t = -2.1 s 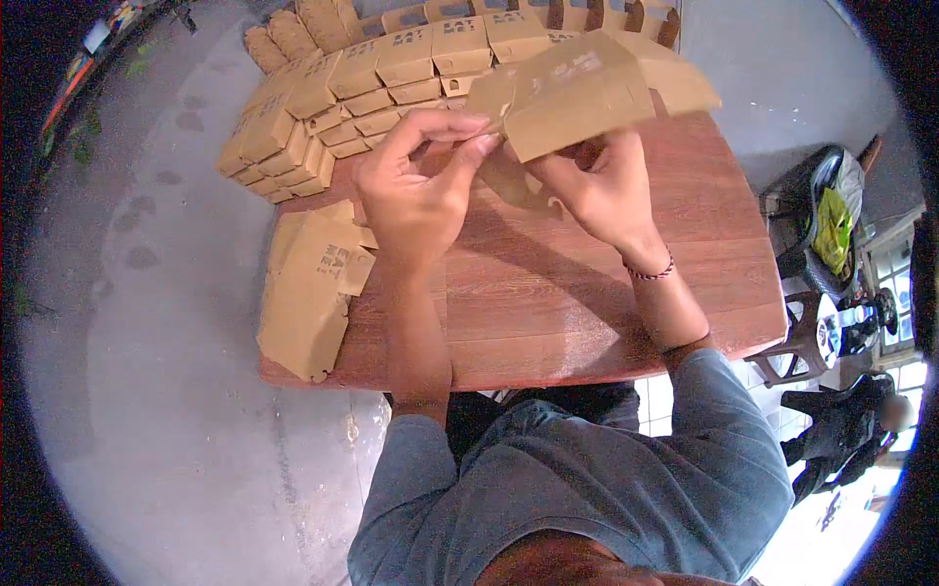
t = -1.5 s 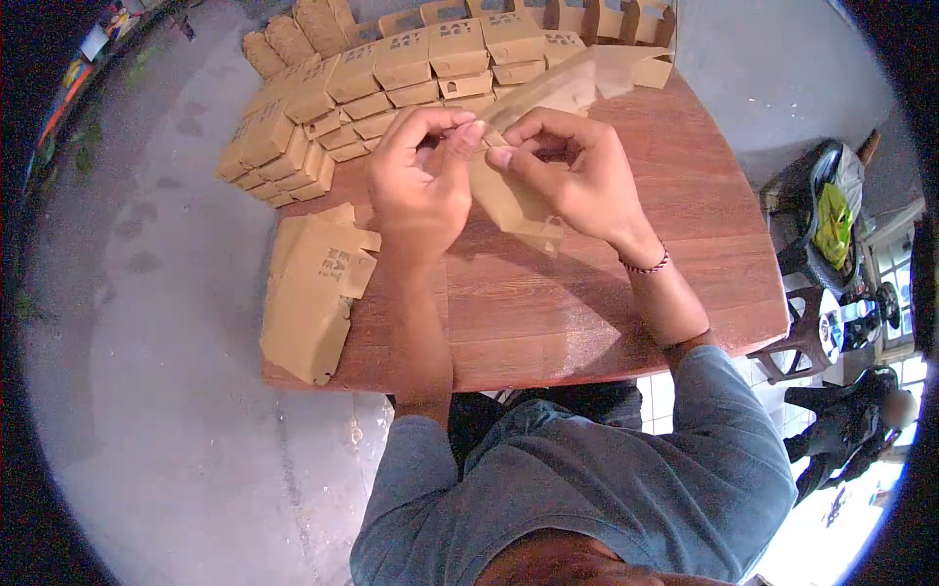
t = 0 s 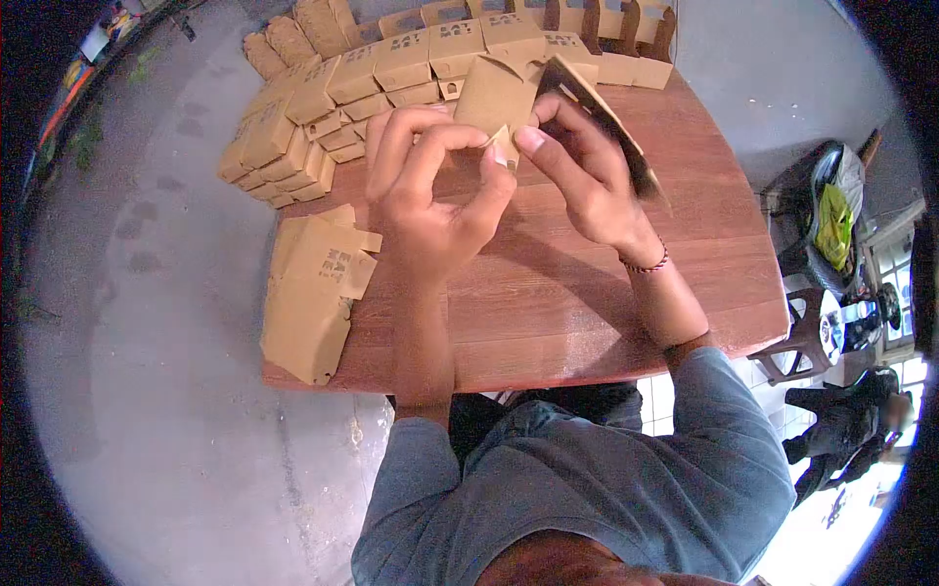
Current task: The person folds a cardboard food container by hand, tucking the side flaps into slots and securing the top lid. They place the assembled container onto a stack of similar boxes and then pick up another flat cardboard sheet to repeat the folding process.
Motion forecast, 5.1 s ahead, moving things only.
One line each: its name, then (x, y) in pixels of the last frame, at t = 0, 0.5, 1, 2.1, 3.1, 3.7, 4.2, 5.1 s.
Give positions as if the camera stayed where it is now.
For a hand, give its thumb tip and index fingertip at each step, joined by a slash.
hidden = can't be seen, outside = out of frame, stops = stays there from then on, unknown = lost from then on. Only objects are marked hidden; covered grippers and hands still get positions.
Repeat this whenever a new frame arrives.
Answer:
brown cardboard EAT ME food box: (531, 105) (541, 103) (559, 99) (485, 128) (492, 158) (386, 148) (479, 156) (503, 203)
left hand: (490, 156)/(479, 141) (498, 165)/(480, 151) (505, 162)/(507, 147) (498, 158)/(455, 82) (498, 188)/(467, 121) (280, 185)/(290, 127) (398, 120)/(415, 93) (462, 126)/(460, 125)
right hand: (522, 136)/(520, 141) (526, 166)/(525, 148) (537, 151)/(542, 127) (508, 188)/(511, 89) (514, 191)/(511, 125) (540, 199)/(567, 150) (521, 192)/(511, 122) (610, 86)/(611, 83)

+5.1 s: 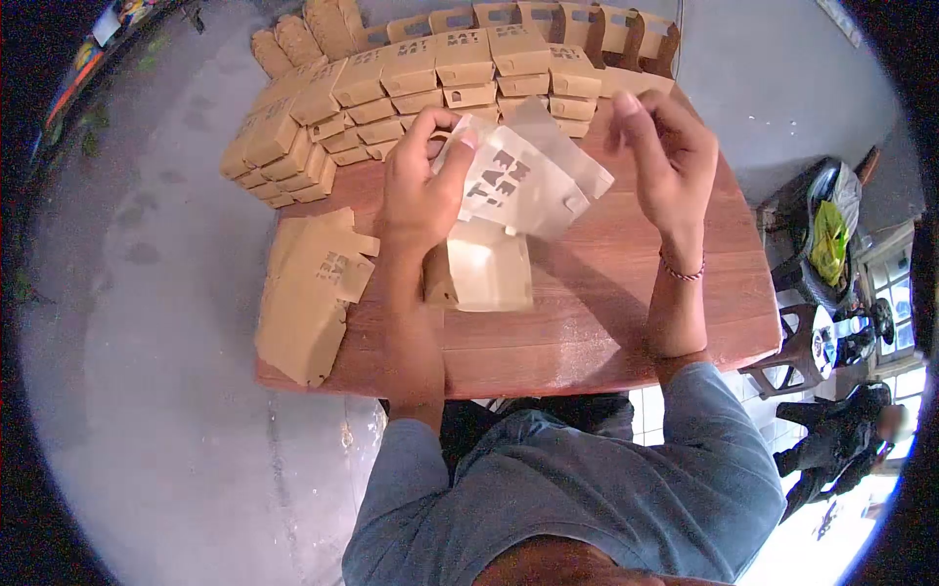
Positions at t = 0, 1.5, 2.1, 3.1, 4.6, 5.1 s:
brown cardboard EAT ME food box: (506, 212) (541, 189) (531, 189) (511, 193) (462, 201) (521, 186)
left hand: (470, 135)/(467, 134) (503, 144)/(488, 141) (498, 146)/(489, 139) (504, 153)/(481, 151) (375, 126)/(361, 99) (505, 154)/(484, 117)
right hand: (616, 104)/(616, 100) (532, 153)/(537, 150) (531, 160)/(532, 150) (510, 153)/(513, 151) (563, 138)/(577, 127) (549, 130)/(571, 138)

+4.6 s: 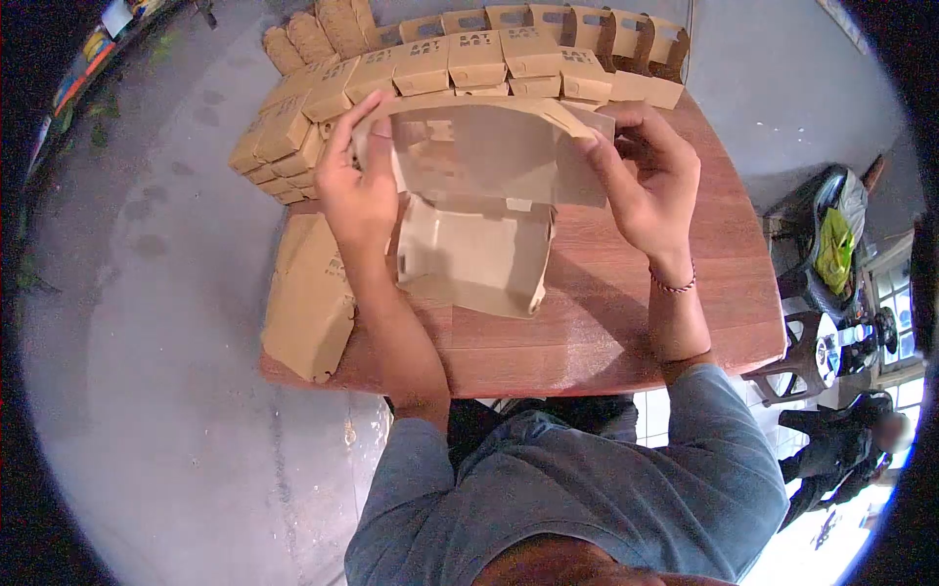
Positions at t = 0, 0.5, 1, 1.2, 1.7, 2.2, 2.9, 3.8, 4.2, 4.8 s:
brown cardboard EAT ME food box: (477, 198) (536, 184) (513, 209) (512, 213) (513, 224) (517, 222) (522, 219) (518, 234) (495, 166) (517, 108)
left hand: (391, 121)/(377, 95) (522, 152)/(501, 115) (497, 155)/(499, 128) (485, 152)/(495, 126) (513, 170)/(518, 143) (518, 173)/(524, 149) (516, 170)/(522, 130) (521, 167)/(491, 137) (468, 167)/(401, 126) (330, 175)/(413, 81)
right hand: (577, 138)/(591, 128) (564, 130)/(585, 139) (540, 172)/(556, 178) (538, 165)/(552, 174) (545, 165)/(553, 178) (545, 172)/(554, 181) (530, 183)/(554, 192) (535, 170)/(528, 135) (583, 111)/(580, 90) (689, 108)/(694, 68)

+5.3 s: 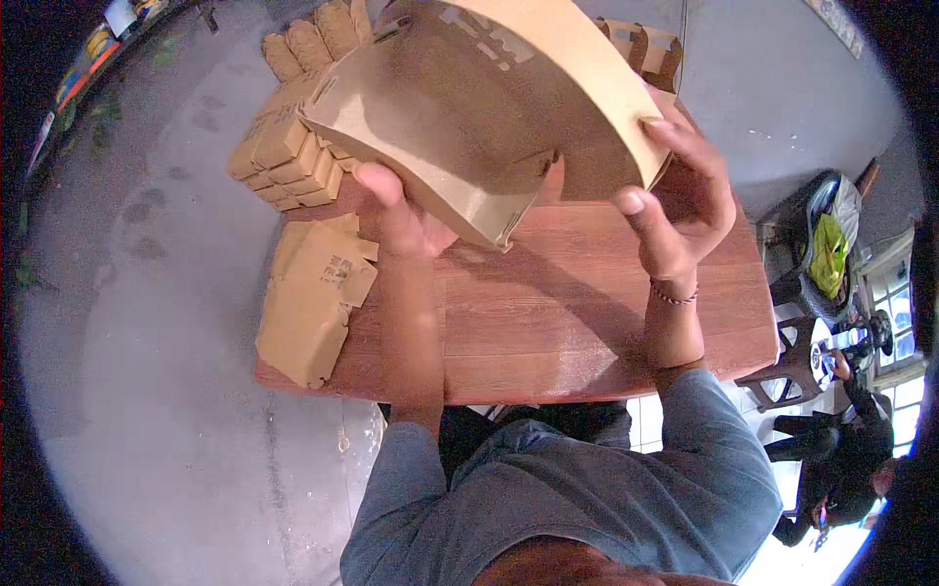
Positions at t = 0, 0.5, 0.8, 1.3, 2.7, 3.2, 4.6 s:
brown cardboard EAT ME food box: (491, 110) (468, 108) (450, 114) (435, 126) (439, 119) (517, 104) (553, 59)
left hand: (321, 185)/(422, 98) (379, 186)/(440, 117) (379, 184)/(446, 115) (413, 170)/(434, 117) (368, 160)/(419, 119) (454, 121)/(455, 131) (474, 248)/(434, 184)
right hand: (617, 191)/(652, 112) (570, 180)/(615, 108) (552, 208)/(570, 142) (530, 217)/(540, 162) (519, 216)/(520, 121) (524, 124)/(525, 94) (558, 40)/(569, 29)

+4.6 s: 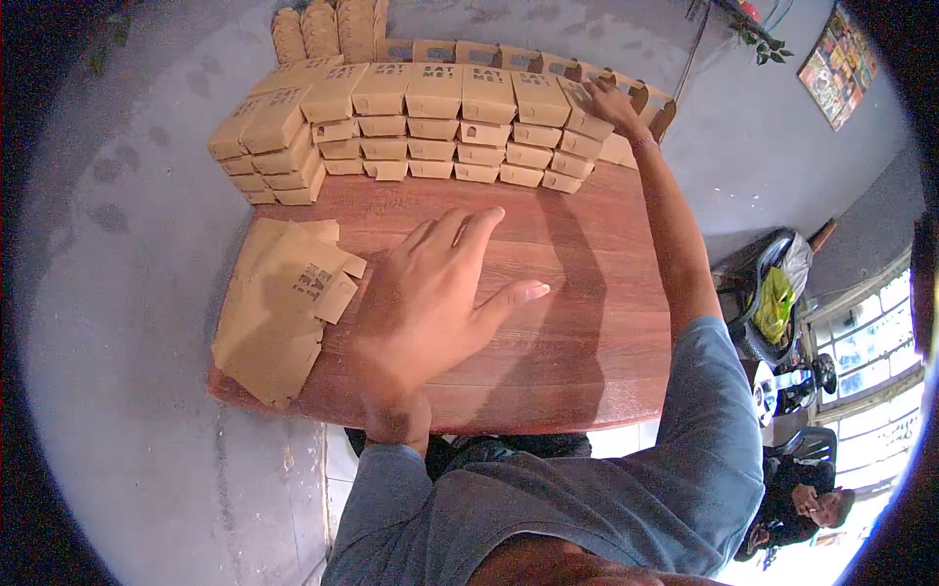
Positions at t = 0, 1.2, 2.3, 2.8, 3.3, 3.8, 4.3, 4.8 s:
brown die-cut cardboard box sheet: (283, 305) (283, 305) (283, 305) (283, 305) (290, 299) (253, 274) (354, 191) (362, 205)
left hand: (534, 289)/(492, 215) (535, 177)/(504, 136) (503, 101)/(492, 82) (409, 218)/(397, 182) (306, 383)/(279, 329) (207, 332)/(200, 304) (285, 286)/(284, 270) (265, 301)/(260, 277)
right hand: (579, 86)/(588, 76) (536, 100)/(545, 89) (539, 98)/(548, 84) (575, 91)/(575, 84) (542, 267)/(519, 225) (547, 285)/(526, 236) (512, 308)/(504, 182) (496, 327)/(497, 168)

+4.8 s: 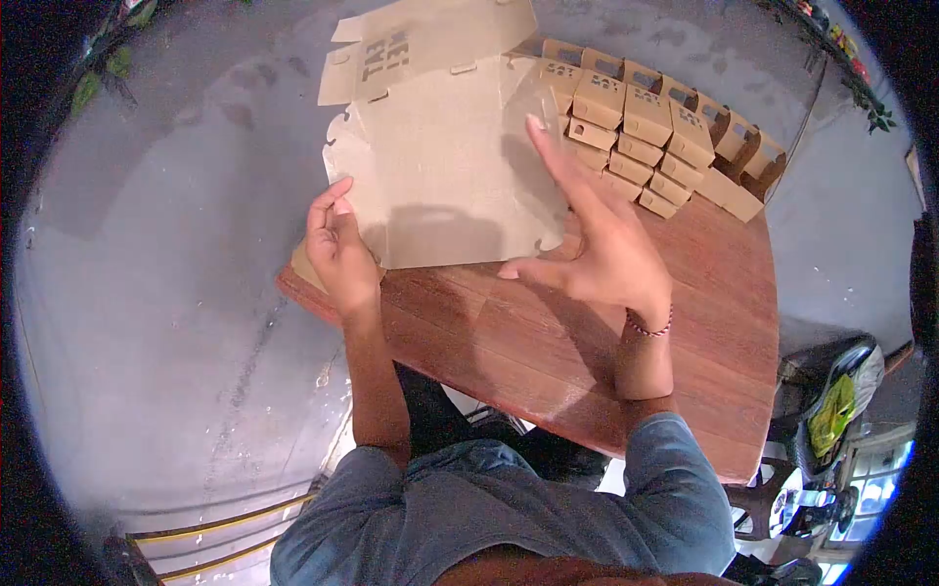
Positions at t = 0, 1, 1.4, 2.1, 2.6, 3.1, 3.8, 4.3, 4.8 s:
brown die-cut cardboard box sheet: (437, 144) (483, 176) (509, 235) (546, 115) (521, 70) (517, 62) (596, 63) (583, 53) (611, 72)
left hand: (344, 200)/(348, 183) (402, 189)/(414, 176) (444, 189)/(447, 173) (537, 134)/(551, 152) (522, 105)/(535, 117) (533, 110)/(535, 108) (572, 139)/(571, 110) (552, 124)/(552, 95) (568, 155)/(555, 102)
right hand: (516, 272)/(533, 124) (502, 311)/(506, 254) (520, 277)/(515, 253) (548, 251)/(558, 202) (545, 238)/(541, 181) (556, 194)/(564, 173) (595, 153)/(606, 154) (581, 155)/(582, 134) (600, 164)/(617, 89)

